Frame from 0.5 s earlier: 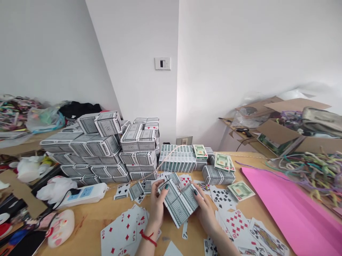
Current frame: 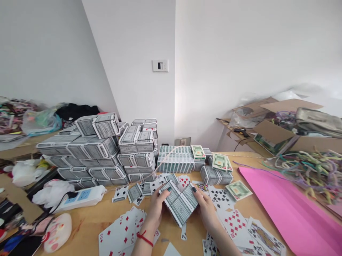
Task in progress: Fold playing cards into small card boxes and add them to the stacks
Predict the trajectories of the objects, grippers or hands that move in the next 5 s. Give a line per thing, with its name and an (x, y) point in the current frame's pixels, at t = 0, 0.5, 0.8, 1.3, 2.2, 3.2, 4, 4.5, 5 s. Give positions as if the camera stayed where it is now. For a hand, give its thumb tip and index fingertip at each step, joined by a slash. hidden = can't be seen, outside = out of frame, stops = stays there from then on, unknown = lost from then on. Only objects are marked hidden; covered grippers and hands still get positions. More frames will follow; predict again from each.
L-shaped folded card box: (180, 202) (176, 195) (179, 193) (178, 193) (183, 201) (190, 192) (187, 201) (186, 202) (189, 193)
left hand: (169, 191)/(169, 187) (161, 185)/(165, 182) (162, 186)/(164, 177) (167, 192)/(167, 181) (169, 189)/(169, 178) (172, 191)/(174, 181) (173, 193)/(174, 181) (174, 196)/(177, 194) (173, 196)/(171, 180)

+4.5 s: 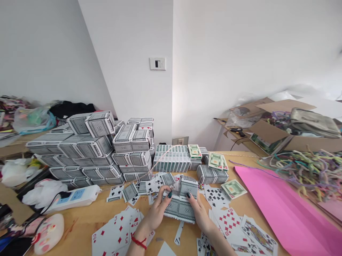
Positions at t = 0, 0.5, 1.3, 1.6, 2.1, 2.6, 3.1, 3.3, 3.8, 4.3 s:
L-shaped folded card box: (182, 201) (184, 192) (171, 195) (171, 196) (170, 200) (181, 193) (237, 155) (225, 151) (185, 148) (182, 151)
left hand: (169, 196)/(172, 193) (168, 195)/(167, 180) (160, 188)/(155, 176) (160, 189)/(155, 177) (160, 187)/(157, 179) (158, 183)/(162, 177) (167, 188)/(172, 189) (170, 189)/(174, 192) (172, 192)/(176, 193) (173, 193)/(176, 192)

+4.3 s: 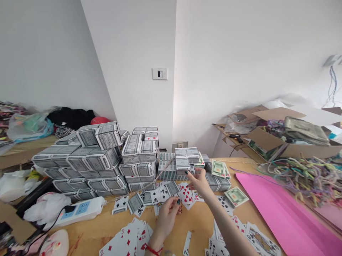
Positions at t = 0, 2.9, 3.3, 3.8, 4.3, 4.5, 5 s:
bunch of cards with ten of clubs on top: hidden (189, 221) (189, 221) (189, 221) (186, 219) (187, 211) (188, 212)
spread of red diamond playing cards: (126, 240) (126, 240) (126, 240) (135, 243) (149, 238) (146, 232) (146, 232)
spread of mixed face-up playing cards: (248, 239) (248, 239) (184, 254) (185, 251) (195, 255) (191, 254) (186, 236)
left hand: (179, 202)/(181, 201) (144, 197)/(146, 192) (139, 204)/(142, 199) outside/(133, 233) (183, 235)/(179, 211) (182, 215)/(180, 198) (175, 208)/(172, 199)

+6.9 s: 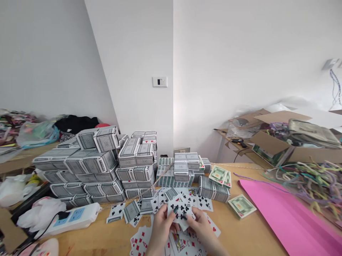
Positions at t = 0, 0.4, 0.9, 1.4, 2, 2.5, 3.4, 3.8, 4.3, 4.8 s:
bunch of cards with ten of clubs on top: (181, 211) (182, 205) (182, 207) (184, 208) (183, 206) (182, 206) (184, 204) (183, 205) (184, 207) (181, 210)
left hand: (177, 209)/(177, 210) (177, 208)/(179, 211) (177, 215)/(173, 226) (179, 215)/(179, 223) (177, 214)/(176, 220) (177, 213)/(177, 215) (175, 211)/(179, 209) (179, 216)/(183, 214) (181, 217)/(184, 216) (175, 215)/(173, 225)
right hand: (185, 214)/(186, 221) (188, 208)/(189, 215) (191, 207)/(193, 218) (191, 208)/(195, 225) (188, 212)/(193, 223) (186, 213)/(189, 221) (190, 210)/(194, 224) (188, 212)/(192, 224) (188, 215)/(196, 226) (185, 216)/(196, 228)

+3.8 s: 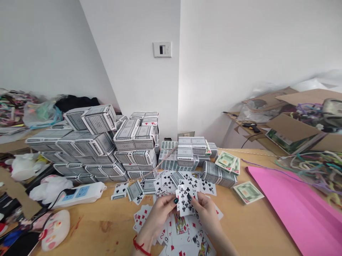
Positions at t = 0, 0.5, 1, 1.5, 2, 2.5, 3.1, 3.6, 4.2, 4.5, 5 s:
bunch of cards with ten of clubs on top: (186, 200) (187, 201) (183, 202) (182, 202) (183, 200) (181, 202) (182, 208) (182, 200) (184, 199) (182, 199) (186, 209)
left hand: (180, 201)/(185, 197) (183, 201)/(186, 200) (176, 198)/(174, 207) (174, 196)/(175, 202) (177, 201)/(179, 206) (174, 196)/(175, 197) (178, 202)/(177, 201) (177, 196)/(177, 194) (179, 191)/(177, 198) (178, 192)/(177, 199) (181, 200)/(179, 208)
right hand: (190, 196)/(193, 207) (189, 198)/(197, 208) (187, 199)/(197, 210) (184, 203)/(191, 213) (185, 205)/(190, 213) (189, 207)/(189, 213) (190, 212)/(190, 215) (185, 201)/(189, 202) (186, 199)/(193, 203) (185, 197)/(185, 194) (190, 199)/(193, 205)

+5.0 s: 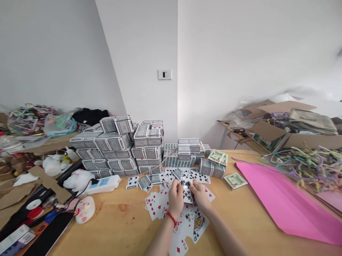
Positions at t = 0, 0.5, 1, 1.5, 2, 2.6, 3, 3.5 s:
left hand: (182, 185)/(181, 191) (183, 185)/(179, 189) (181, 184)/(177, 190) (179, 183)/(182, 183) (179, 185)/(182, 186) (176, 183)/(177, 186) (178, 184)/(182, 184) (183, 183)/(175, 188)
right hand: (189, 183)/(192, 189) (190, 179)/(188, 183) (188, 182)/(185, 183) (189, 184)/(188, 185) (189, 185)/(186, 182) (189, 182)/(182, 183) (186, 184)/(186, 188) (186, 184)/(186, 187)

